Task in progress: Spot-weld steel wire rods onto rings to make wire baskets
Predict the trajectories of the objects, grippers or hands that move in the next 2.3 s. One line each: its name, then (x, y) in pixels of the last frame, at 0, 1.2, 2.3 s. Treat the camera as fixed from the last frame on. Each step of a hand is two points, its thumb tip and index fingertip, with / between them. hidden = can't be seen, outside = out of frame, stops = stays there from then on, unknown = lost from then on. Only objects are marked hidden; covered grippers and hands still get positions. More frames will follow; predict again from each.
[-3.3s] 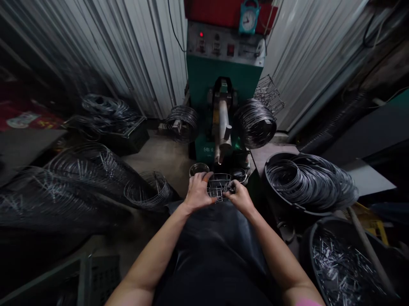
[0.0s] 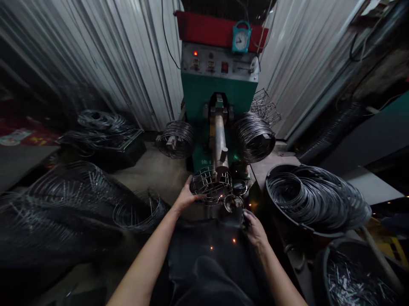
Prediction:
steel wire basket: hidden (215, 209) (214, 194)
right hand: (242, 212)/(242, 211) (221, 221)/(215, 215) (218, 196)/(214, 195)

